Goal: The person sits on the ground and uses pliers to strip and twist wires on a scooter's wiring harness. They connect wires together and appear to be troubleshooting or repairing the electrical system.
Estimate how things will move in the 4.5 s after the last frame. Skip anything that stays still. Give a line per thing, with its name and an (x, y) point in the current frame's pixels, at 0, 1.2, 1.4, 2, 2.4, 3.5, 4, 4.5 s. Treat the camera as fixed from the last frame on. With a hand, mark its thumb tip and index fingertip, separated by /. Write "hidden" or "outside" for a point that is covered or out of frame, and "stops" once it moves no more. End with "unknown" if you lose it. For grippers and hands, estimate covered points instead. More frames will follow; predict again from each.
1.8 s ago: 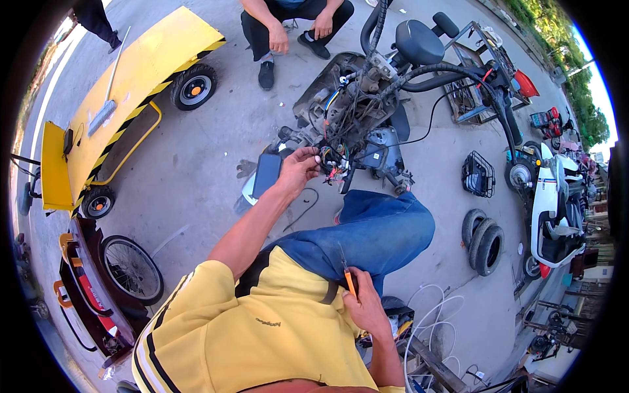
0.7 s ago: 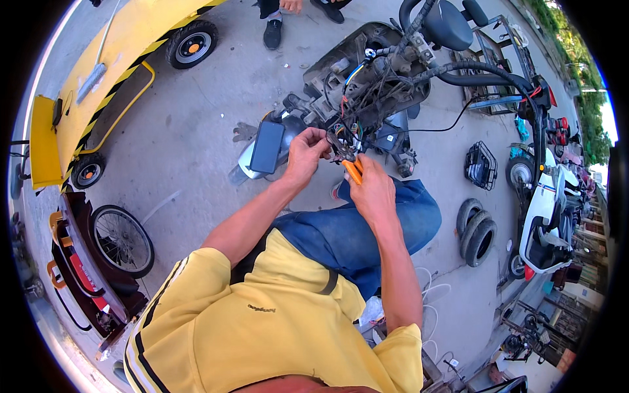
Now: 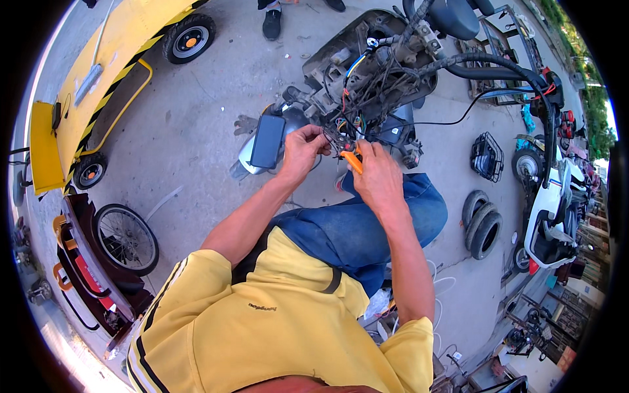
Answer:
orange-handled wire stripping pliers: (348, 155) (351, 152) (351, 151) (354, 152) (353, 153) (359, 153) (348, 271) (356, 271)
right hand: (353, 166)/(361, 147) (364, 163)/(362, 147) (355, 165)/(357, 152) (351, 168)/(353, 157) (362, 165)/(363, 150) (360, 173)/(372, 148) (345, 286)/(355, 254) (346, 160)/(335, 151)

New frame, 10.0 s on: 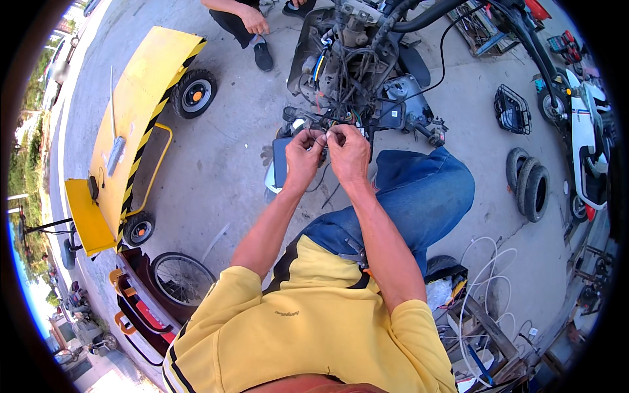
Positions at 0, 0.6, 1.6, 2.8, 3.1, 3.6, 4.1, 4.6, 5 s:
left hand: (324, 136)/(323, 138) (326, 141)/(324, 137) (322, 133)/(326, 131) (329, 134)/(334, 131) (331, 138)/(329, 134) (326, 139)/(332, 131) (323, 138)/(337, 133) (329, 135)/(333, 132) (326, 131)/(327, 128)

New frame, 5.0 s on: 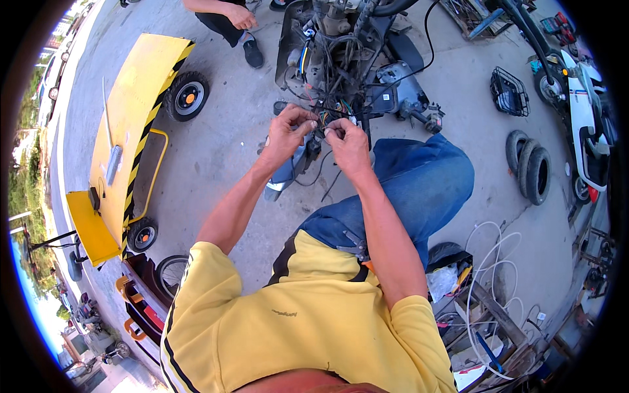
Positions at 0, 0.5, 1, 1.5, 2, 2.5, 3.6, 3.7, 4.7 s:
left hand: (316, 123)/(317, 120) (323, 128)/(321, 136) (313, 131)/(318, 121) (315, 131)/(318, 126) (322, 124)/(319, 121) stops

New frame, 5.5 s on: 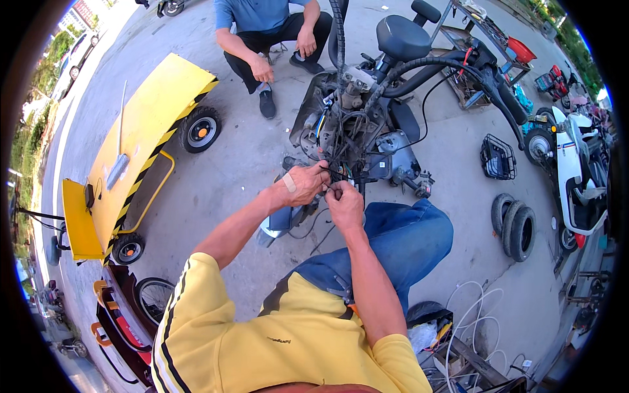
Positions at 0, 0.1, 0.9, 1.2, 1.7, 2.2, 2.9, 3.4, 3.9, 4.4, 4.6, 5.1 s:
orange-handled wire stripping pliers: (348, 297) (348, 297) (357, 300) (353, 301) (392, 301) (433, 313) hidden hidden hidden hidden hidden hidden
thin scooter harness wires: (328, 186) (328, 184) (318, 177) (328, 181) stops
small black scooter display unit: (480, 51) (480, 51) (480, 51) (480, 51) (480, 51) (480, 51) (480, 51) (480, 51) (480, 51) (480, 51) (480, 51) (467, 56)
left hand: (323, 188)/(325, 183) (324, 187)/(325, 182) (311, 175)/(311, 178) (309, 171)/(304, 173) (302, 155)/(300, 155) (325, 76)/(322, 82) (319, 89)/(322, 88) (313, 90)/(317, 93) (289, 67)/(299, 75) (279, 55)/(277, 53) (308, 41)/(296, 25) (461, 41)/(453, 46)
right hand: (329, 191)/(332, 191) (329, 190)/(333, 189) (355, 288)/(369, 267) (343, 312)/(363, 289) (394, 308)/(400, 292) (439, 310)/(437, 304) (398, 324)/(394, 328) (397, 319)/(394, 322) (402, 323)/(397, 325) (442, 326)/(445, 331) (480, 271)/(489, 267) (466, 55)/(468, 51)

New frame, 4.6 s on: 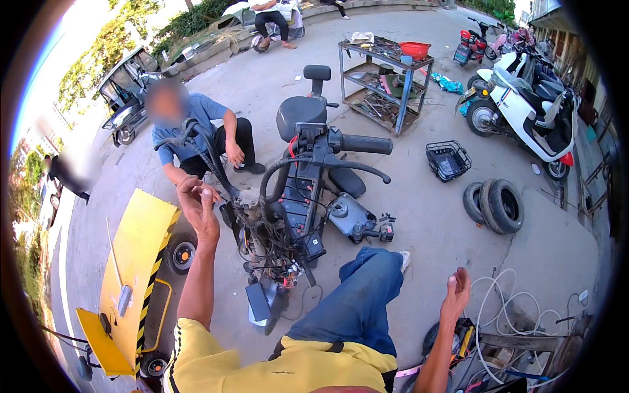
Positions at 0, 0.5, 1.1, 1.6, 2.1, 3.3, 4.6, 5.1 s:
small black scooter display unit: (311, 130) (314, 131) (315, 136) (315, 134) (310, 129) (315, 132) (316, 130) (328, 123)
left hand: (205, 188)/(195, 177) (299, 126)/(306, 126) (301, 145)/(305, 127) (299, 140)/(302, 127) (302, 133)/(305, 130) (297, 147)/(301, 147) (300, 145)/(300, 145) (215, 198)/(218, 197)
right hand: (451, 282)/(462, 272) (307, 135)/(319, 122) (311, 150)/(315, 126) (311, 148)/(317, 125) (318, 128)/(322, 125) (325, 123)/(327, 119) (326, 123)/(328, 118) (347, 120)/(346, 110)

